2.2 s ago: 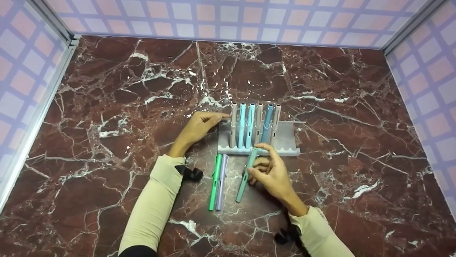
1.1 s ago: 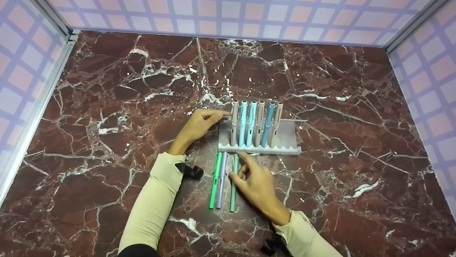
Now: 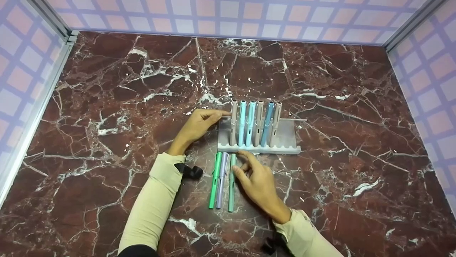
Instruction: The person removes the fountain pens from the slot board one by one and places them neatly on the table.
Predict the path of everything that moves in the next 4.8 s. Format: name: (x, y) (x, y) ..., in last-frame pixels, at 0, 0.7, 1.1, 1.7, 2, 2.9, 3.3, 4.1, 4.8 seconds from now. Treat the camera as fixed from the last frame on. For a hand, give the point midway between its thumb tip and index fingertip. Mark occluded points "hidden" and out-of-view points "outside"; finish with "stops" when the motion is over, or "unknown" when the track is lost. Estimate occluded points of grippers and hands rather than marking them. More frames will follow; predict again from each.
right hand: (233, 156) (264, 137) (278, 127) (278, 123) (276, 123) (274, 124) (273, 124) (273, 124) (278, 124)

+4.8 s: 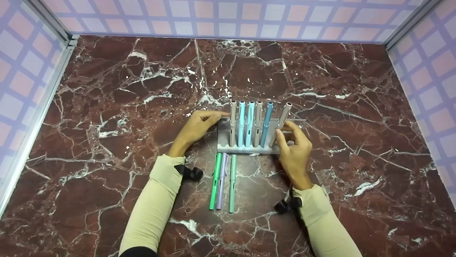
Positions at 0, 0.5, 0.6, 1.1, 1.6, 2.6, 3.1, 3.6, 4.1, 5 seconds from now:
beige fountain pen: (281, 125) (286, 125) (286, 125) (286, 127) (287, 137) (272, 152) (257, 164) (250, 174) (245, 183) (237, 184)
right hand: (277, 124) (283, 122) (283, 123) (283, 125) (284, 135) (270, 148) (254, 160) (246, 170) (242, 179) (234, 179)

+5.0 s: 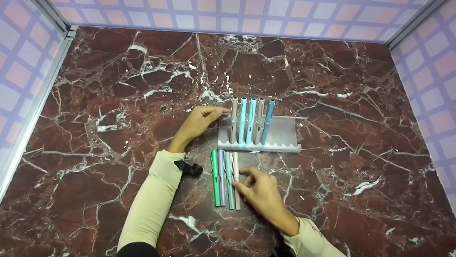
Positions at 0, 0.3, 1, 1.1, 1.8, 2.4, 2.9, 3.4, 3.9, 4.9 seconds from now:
steel blue fountain pen: (268, 121) (268, 121) (268, 121) (268, 121) (268, 121) (267, 121) (267, 121) (269, 121) (276, 121) (285, 128)
right hand: (234, 176) (234, 172) (264, 134) (267, 131) (268, 126) (262, 129) (262, 130) (262, 129) (269, 125) (275, 134)

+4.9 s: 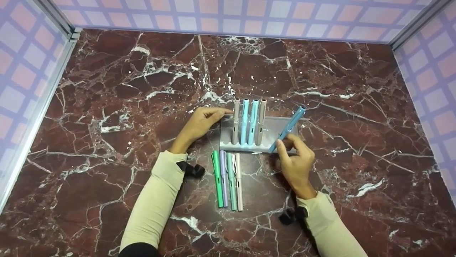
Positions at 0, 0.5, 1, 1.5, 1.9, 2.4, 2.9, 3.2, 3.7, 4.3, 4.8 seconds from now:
steel blue fountain pen: (287, 129) (289, 146) (285, 148) (268, 162) (264, 166) (253, 175) (250, 178) (247, 181) stops
right hand: (278, 135) (280, 150) (277, 153) (261, 168) (258, 172) (250, 181) (247, 184) (244, 188) (244, 188) (242, 185) (246, 176)

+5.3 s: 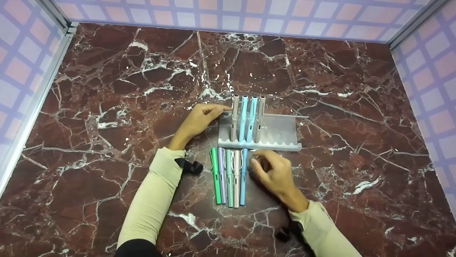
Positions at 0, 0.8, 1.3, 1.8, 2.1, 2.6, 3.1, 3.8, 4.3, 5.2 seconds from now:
beige fountain pen: (259, 119) (259, 119) (259, 119) (260, 119) (263, 120) (275, 121) (280, 120) (295, 138) (294, 143) (258, 178)
right hand: (251, 154) (264, 124) (259, 124) (257, 125) (260, 124) (266, 122) (271, 124) (287, 141) (286, 146) (256, 182)

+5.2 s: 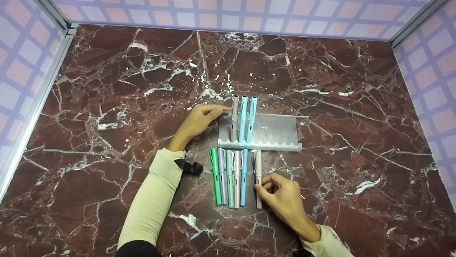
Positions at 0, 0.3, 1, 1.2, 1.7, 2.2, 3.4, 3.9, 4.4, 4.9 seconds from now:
light blue fountain pen: (252, 120) (252, 120) (252, 120) (252, 120) (252, 120) (252, 120) (251, 119) (264, 122) (285, 125) (309, 136)
right hand: (256, 182) (255, 182) (250, 181) (251, 179) (256, 153) (250, 126) (247, 128) (254, 127) (272, 131) (294, 142)

